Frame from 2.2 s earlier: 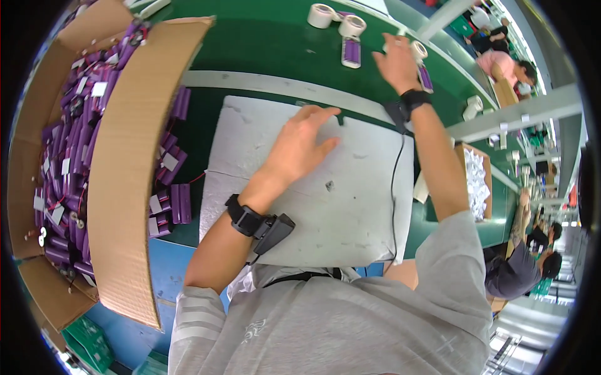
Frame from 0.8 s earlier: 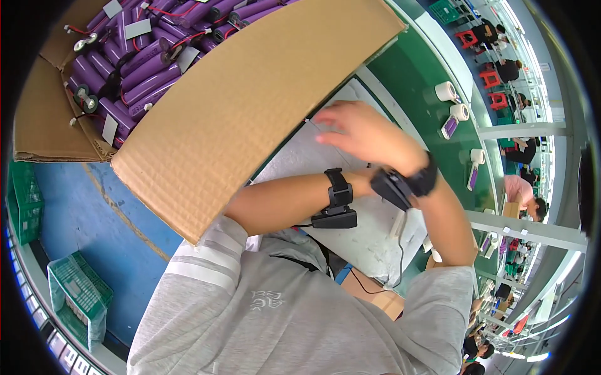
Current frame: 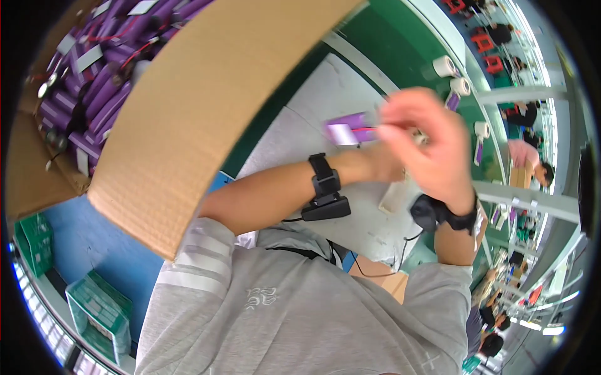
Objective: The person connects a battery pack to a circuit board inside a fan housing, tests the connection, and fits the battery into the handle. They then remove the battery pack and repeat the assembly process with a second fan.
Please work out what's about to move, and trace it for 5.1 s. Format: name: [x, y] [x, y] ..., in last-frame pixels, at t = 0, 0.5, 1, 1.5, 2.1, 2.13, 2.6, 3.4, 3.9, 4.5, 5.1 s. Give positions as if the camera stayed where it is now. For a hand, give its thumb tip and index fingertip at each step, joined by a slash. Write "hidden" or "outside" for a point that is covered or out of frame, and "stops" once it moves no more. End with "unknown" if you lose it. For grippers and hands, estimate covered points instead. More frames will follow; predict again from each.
white handheld fan housing: [400, 184] [409, 173] [415, 171] stops
purple battery pack: [348, 129] [423, 197] [410, 193] [402, 190] [398, 191] [399, 192] [407, 188] stops
left hand: [400, 176]/[419, 151] [399, 175]/[416, 152] [384, 173]/[393, 169] [384, 170]/[393, 169] [384, 173]/[391, 172] [386, 175]/[393, 173] [403, 176]/[391, 172] [388, 173]/[400, 167] stops
right hand: [385, 130]/[385, 113] [441, 176]/[443, 163] [413, 173]/[414, 167] [391, 179]/[397, 174] [388, 182]/[392, 176] [390, 182]/[394, 176] [400, 176]/[403, 170] [393, 181]/[393, 178] [394, 180]/[392, 178] stops

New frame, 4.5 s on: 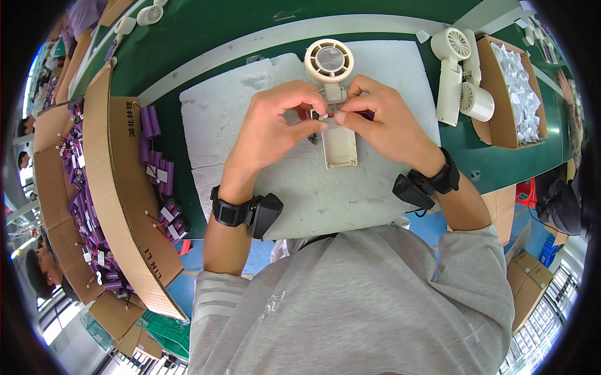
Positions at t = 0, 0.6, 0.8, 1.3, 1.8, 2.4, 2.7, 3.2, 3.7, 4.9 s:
small green circuit board: [318, 114] [321, 113] [323, 112] [321, 112] [320, 107] [334, 98] [337, 96] [338, 98] [337, 99] [336, 105]
left hand: [323, 124]/[320, 110] [321, 124]/[319, 108] [323, 123]/[321, 107] [327, 122]/[322, 104] [321, 118]/[324, 97] [319, 113]/[329, 82] [318, 110]/[324, 89] [319, 109]/[326, 93] [319, 110]/[325, 96] [321, 113]/[334, 91]
right hand: [340, 120]/[341, 118] [340, 116]/[341, 115] [342, 115]/[344, 115] [341, 114]/[348, 117] [340, 116]/[346, 117] [335, 108]/[336, 82] [337, 108]/[337, 82] [334, 109]/[335, 85] [333, 109]/[337, 88] [344, 108]/[346, 97]

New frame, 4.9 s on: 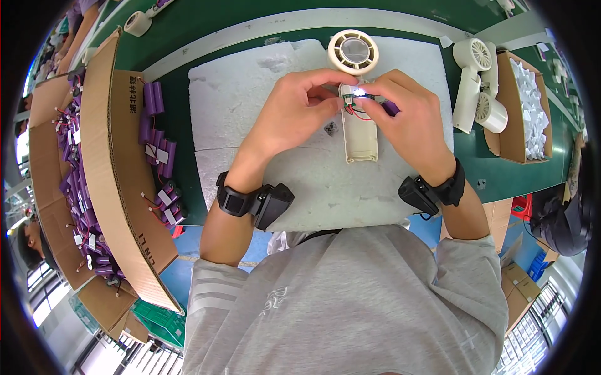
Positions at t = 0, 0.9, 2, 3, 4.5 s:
purple battery pack: [390, 108] [402, 122] [385, 111] [400, 117] [389, 147]
left hand: [339, 104]/[355, 83] [346, 100]/[365, 89] [341, 112]/[357, 91] [344, 112]/[362, 93] [356, 108]/[370, 93]
right hand: [364, 101]/[367, 90] [394, 133]/[392, 105] [403, 122]/[406, 122] [429, 78]/[430, 74] [390, 184]/[380, 110]

